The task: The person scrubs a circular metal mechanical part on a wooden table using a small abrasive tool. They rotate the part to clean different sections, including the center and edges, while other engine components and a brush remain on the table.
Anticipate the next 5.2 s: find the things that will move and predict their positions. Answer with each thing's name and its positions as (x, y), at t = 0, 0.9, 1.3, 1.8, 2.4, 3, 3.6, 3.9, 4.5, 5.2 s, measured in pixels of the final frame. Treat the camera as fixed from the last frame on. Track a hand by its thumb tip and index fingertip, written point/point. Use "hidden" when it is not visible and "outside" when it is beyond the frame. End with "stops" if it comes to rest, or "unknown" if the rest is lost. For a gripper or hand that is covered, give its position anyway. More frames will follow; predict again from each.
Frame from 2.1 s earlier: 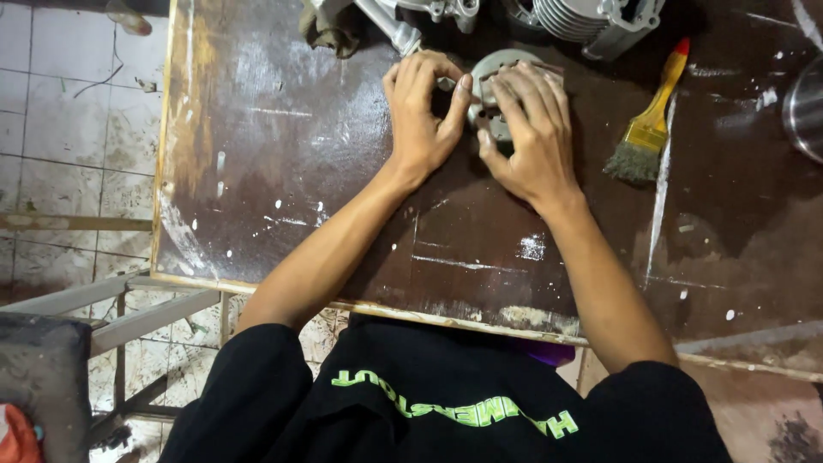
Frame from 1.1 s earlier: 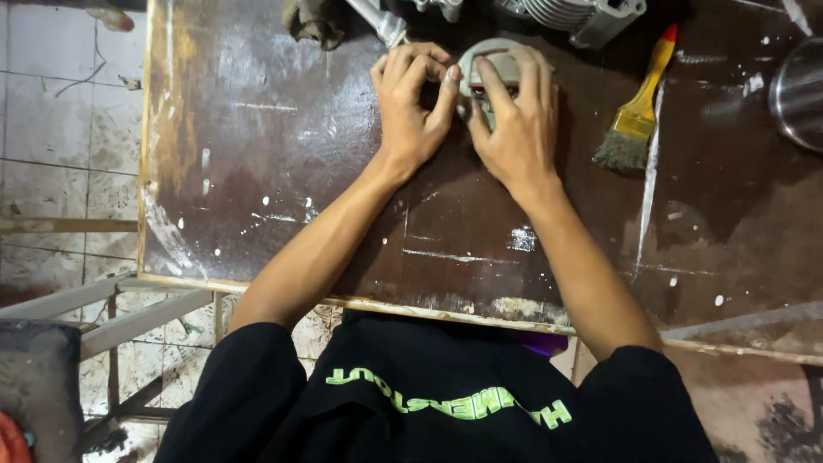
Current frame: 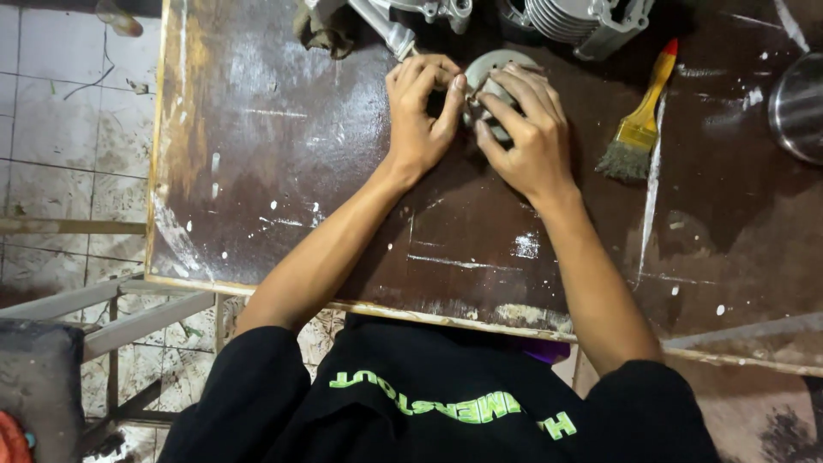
right hand: (482, 120)/(484, 92) (473, 129)/(479, 90) (465, 130)/(481, 85) (460, 149)/(487, 86) (453, 149)/(483, 81) (463, 138)/(484, 82) (456, 140)/(483, 85) (460, 132)/(494, 78) (460, 138)/(484, 83) (470, 130)/(486, 89)

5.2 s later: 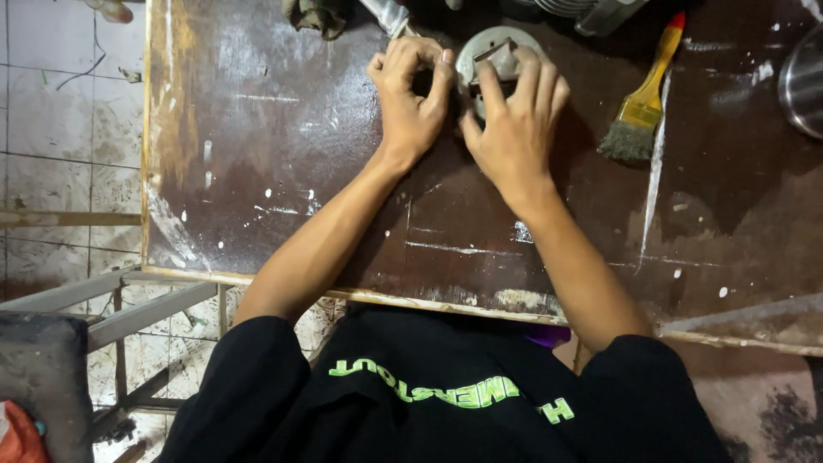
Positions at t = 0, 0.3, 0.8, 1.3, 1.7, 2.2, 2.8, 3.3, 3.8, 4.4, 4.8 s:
folded sandpaper piece: (502, 62) (499, 58) (508, 70) (502, 54) (505, 72) (496, 61) (495, 59) (497, 69) (484, 71) (493, 64) (505, 69)
left hand: (448, 58)/(440, 64) (450, 56)/(441, 63) (449, 54)/(441, 60) (452, 57)/(442, 65) (450, 64)/(456, 58) (468, 115)/(464, 38) (483, 126)/(459, 37) (479, 132)/(459, 38) (480, 129)/(459, 48) stops
right hand: (467, 110)/(483, 65) (461, 114)/(479, 63) (465, 118)/(484, 64) (476, 109)/(492, 66) (477, 106)/(490, 78) (483, 104)/(489, 60) (493, 98)/(489, 64) (487, 100)/(486, 77) (488, 96)/(486, 75) (488, 96)/(493, 69) (489, 98)/(500, 70)

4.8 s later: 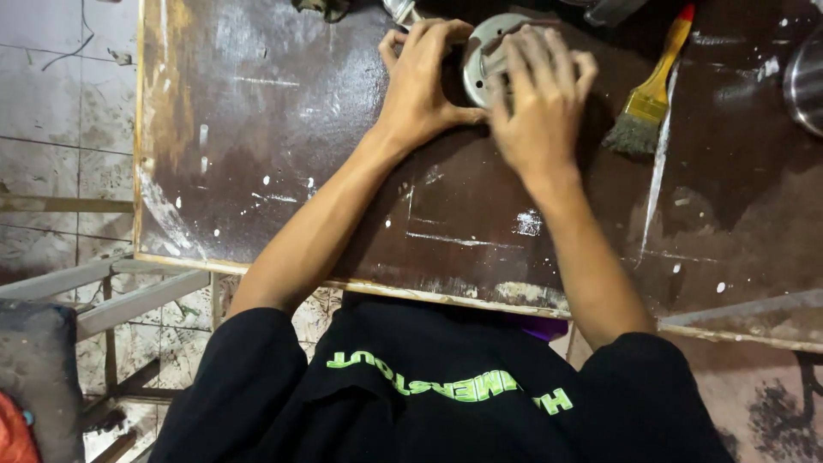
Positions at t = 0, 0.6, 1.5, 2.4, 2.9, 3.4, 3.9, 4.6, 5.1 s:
folded sandpaper piece: (512, 53) (501, 64) (497, 49) (501, 57) (508, 68) (506, 64) (506, 55) (533, 41) (544, 45)
left hand: (485, 115)/(467, 29) (468, 106)/(461, 27) (473, 107)/(461, 29) (475, 108)/(463, 26) (480, 114)/(463, 27) (485, 119)/(464, 25) stops
right hand: (495, 83)/(507, 54) (464, 104)/(488, 57) (474, 101)/(487, 56) (480, 103)/(507, 59) (487, 97)/(512, 55) (506, 86)/(516, 50) (517, 74)/(514, 47) (540, 58)/(543, 41) (556, 53)/(561, 38)

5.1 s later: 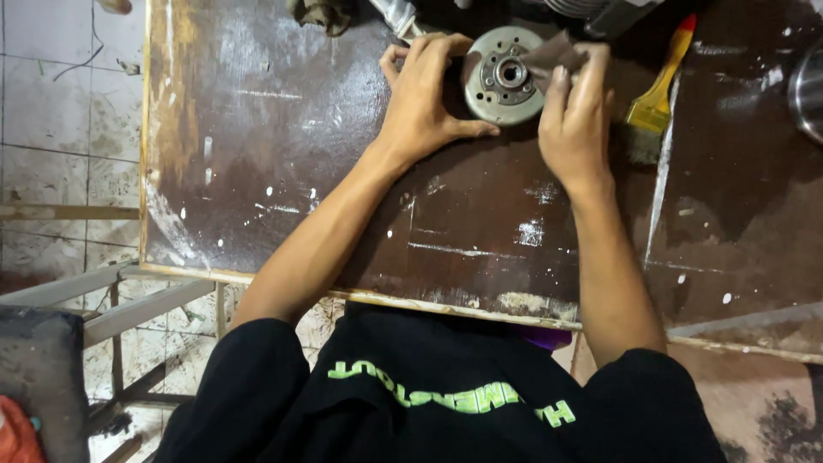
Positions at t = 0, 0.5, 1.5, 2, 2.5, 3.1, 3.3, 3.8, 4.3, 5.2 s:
folded sandpaper piece: (549, 55) (556, 47) (491, 86) (501, 67) (495, 85) (490, 95) (496, 82) (527, 62) (532, 84) (551, 82)
left hand: (493, 133)/(468, 37) (493, 130)/(469, 35) (487, 126)/(457, 21) (488, 129)/(455, 18) (489, 129)/(457, 21) (483, 129)/(456, 19) (485, 123)/(459, 20) (491, 132)/(466, 28) stops
right hand: (561, 63)/(566, 48) (557, 69)/(565, 50) (499, 108)/(489, 94) (503, 98)/(502, 70) (493, 112)/(495, 84) (481, 121)/(489, 88) (488, 111)/(499, 72) (496, 113)/(514, 67) (514, 105)/(527, 68) (560, 87)/(562, 75)

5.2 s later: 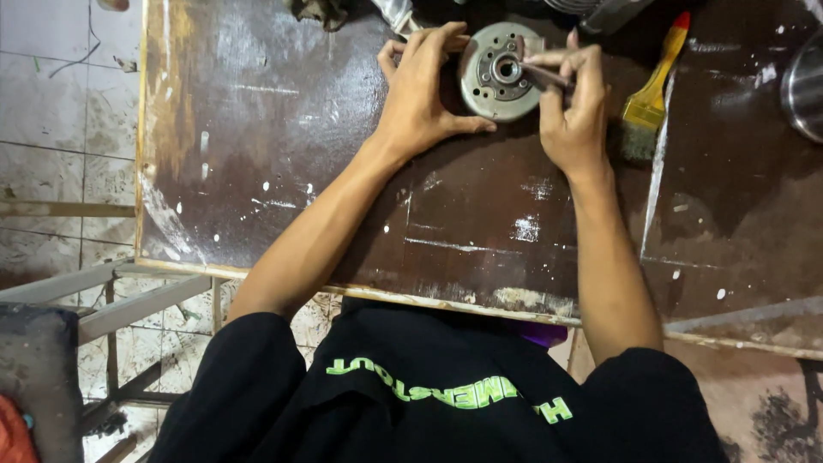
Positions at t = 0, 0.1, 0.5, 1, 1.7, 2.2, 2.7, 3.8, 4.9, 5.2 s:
round metal flywheel: (505, 72) (507, 71) (506, 74) (502, 76) (503, 74) (503, 71) (507, 71) (517, 75) (527, 72) (528, 68)
folded sandpaper piece: (547, 76) (536, 54) (533, 42) (511, 43) (523, 44) (525, 44) (534, 55) (508, 59) (518, 60) (520, 50)
left hand: (490, 132)/(460, 22) (489, 132)/(460, 23) (488, 133)/(460, 25) (489, 134)/(460, 26) (487, 130)/(460, 27) (488, 132)/(460, 26) (488, 130)/(465, 35) (500, 117)/(517, 46) (490, 115)/(501, 66) (501, 111)/(506, 61)
right hand: (556, 81)/(558, 69) (539, 73)/(544, 50) (541, 67)/(548, 75) (527, 89)/(531, 42) (517, 102)/(532, 70) (522, 80)/(528, 67) (516, 106)/(530, 90) (532, 89)/(530, 55) (524, 100)/(533, 57) (520, 91)/(539, 41)

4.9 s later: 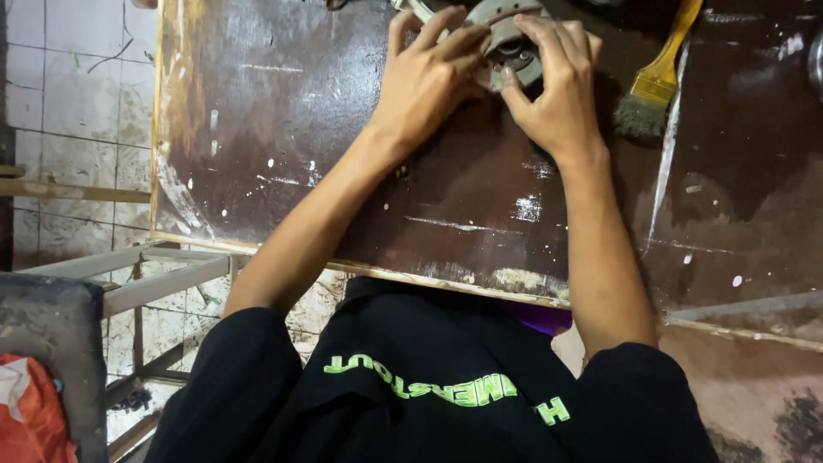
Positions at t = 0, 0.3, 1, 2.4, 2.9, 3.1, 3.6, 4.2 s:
folded sandpaper piece: (502, 31) (504, 20) (506, 12) (515, 72) (521, 58) (508, 62) (510, 62) (496, 32)
left hand: (476, 92)/(485, 39) (487, 87)/(490, 32) (479, 92)/(484, 34) (486, 108)/(500, 71) (506, 124)/(523, 65) (485, 135)/(505, 59) (484, 139)/(511, 62) (482, 109)/(491, 36)
right hand: (509, 74)/(516, 26) (506, 65)/(522, 8) (507, 67)/(533, 3) (527, 99)/(535, 54) (570, 74)/(565, 40) (581, 81)/(553, 26) (570, 75)/(553, 24) (569, 65)/(547, 28)

